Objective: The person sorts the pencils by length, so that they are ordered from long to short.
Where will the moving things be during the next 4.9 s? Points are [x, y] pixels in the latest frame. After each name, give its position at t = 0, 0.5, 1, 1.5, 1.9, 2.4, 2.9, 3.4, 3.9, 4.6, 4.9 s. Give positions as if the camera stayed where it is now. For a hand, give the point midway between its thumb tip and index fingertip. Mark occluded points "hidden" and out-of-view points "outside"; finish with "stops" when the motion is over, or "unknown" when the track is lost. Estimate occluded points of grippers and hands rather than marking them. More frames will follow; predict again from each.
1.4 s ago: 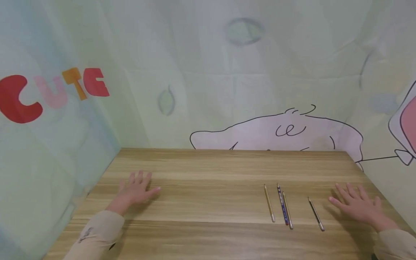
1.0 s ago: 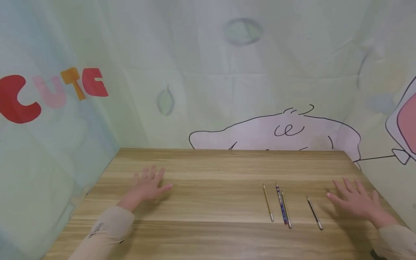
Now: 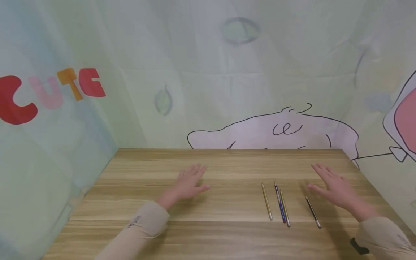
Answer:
left hand: [200, 174] [224, 178] [245, 185] [253, 190] [258, 194] [260, 199] [260, 201] [259, 201] stops
right hand: [300, 173] [293, 175] [286, 180] [275, 185] [270, 189] [269, 190] [268, 192] [267, 193] stops

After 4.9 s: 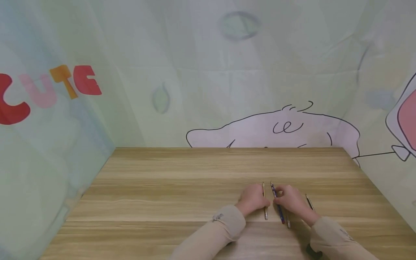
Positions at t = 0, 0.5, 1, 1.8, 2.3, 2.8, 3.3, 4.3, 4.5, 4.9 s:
yellow pencil: [265, 200] [265, 200] [262, 201] [239, 179] [239, 180] [243, 187] [239, 189] [191, 187] [186, 187] [184, 187]
blue patterned pencil: [278, 202] [278, 203] [278, 202] [275, 179] [260, 179] [250, 185] [245, 187] [219, 174] [215, 176] [212, 180]
left hand: [256, 201] [258, 201] [255, 202] [231, 178] [232, 178] [235, 185] [232, 187] [185, 184] [179, 185] [178, 186]
right hand: [266, 195] [265, 195] [265, 194] [264, 172] [250, 173] [241, 179] [235, 181] [210, 168] [206, 171] [204, 174]

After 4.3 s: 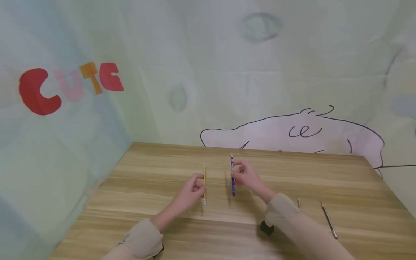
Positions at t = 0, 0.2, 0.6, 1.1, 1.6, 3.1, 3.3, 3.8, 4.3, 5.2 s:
yellow pencil: [205, 185] [199, 185] [197, 185] [197, 186] [198, 186] [228, 177] [230, 178] [233, 182] [233, 181] [229, 181]
blue patterned pencil: [233, 175] [228, 175] [226, 178] [225, 179] [225, 180] [235, 170] stops
left hand: [198, 182] [193, 182] [191, 183] [191, 185] [192, 183] [221, 176] [222, 176] [226, 177] [227, 178] [222, 180]
right hand: [223, 168] [219, 170] [216, 174] [215, 176] [215, 175] [253, 179] [257, 181] [265, 183] [268, 184] [297, 190]

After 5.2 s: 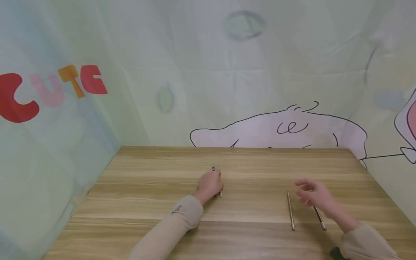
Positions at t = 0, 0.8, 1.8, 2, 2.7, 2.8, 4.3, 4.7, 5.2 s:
short black pencil: [318, 214] [318, 214] [318, 214] [318, 214] [318, 214] [318, 214] [312, 206] [312, 207] [308, 200]
left hand: [213, 180] [227, 174] [271, 197] [276, 200] [282, 204] [282, 205] [282, 209] [280, 211] [278, 207]
right hand: [286, 186] [301, 186] [310, 193] [309, 195] [307, 198] [305, 199] [304, 203] [304, 203] [303, 194]

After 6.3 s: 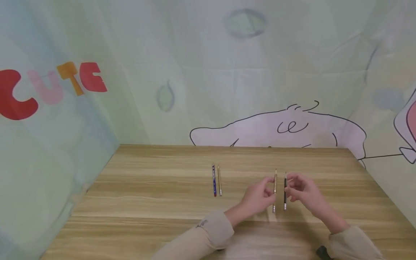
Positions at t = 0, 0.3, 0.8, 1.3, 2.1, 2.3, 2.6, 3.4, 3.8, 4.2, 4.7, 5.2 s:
gold and black striped pencil: [275, 191] [273, 193] [270, 193] [257, 184] [228, 175] [226, 176] [226, 178] [229, 180] [229, 180] [227, 181] stops
short black pencil: [285, 191] [281, 195] [278, 196] [275, 196] [272, 195] [271, 195] [271, 196] [272, 196] [273, 196] [274, 196] [273, 196] [271, 192]
left hand: [267, 187] [265, 189] [262, 190] [249, 180] [220, 171] [218, 173] [218, 174] [221, 179] [223, 177] [222, 181] stops
right hand: [276, 184] [271, 187] [268, 189] [266, 188] [262, 187] [261, 187] [261, 187] [262, 188] [263, 188] [264, 188] [264, 188] [261, 184]

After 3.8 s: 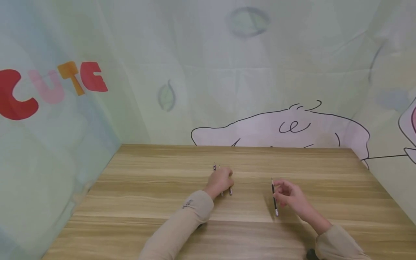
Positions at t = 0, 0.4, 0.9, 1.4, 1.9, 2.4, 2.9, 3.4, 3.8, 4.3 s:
short black pencil: [274, 197] [275, 197] [275, 197] [272, 193] [260, 178] [244, 174] [235, 176] [232, 179] [232, 181] [232, 183]
right hand: [264, 188] [265, 189] [265, 188] [262, 185] [250, 170] [235, 166] [226, 169] [223, 173] [223, 175] [223, 178]

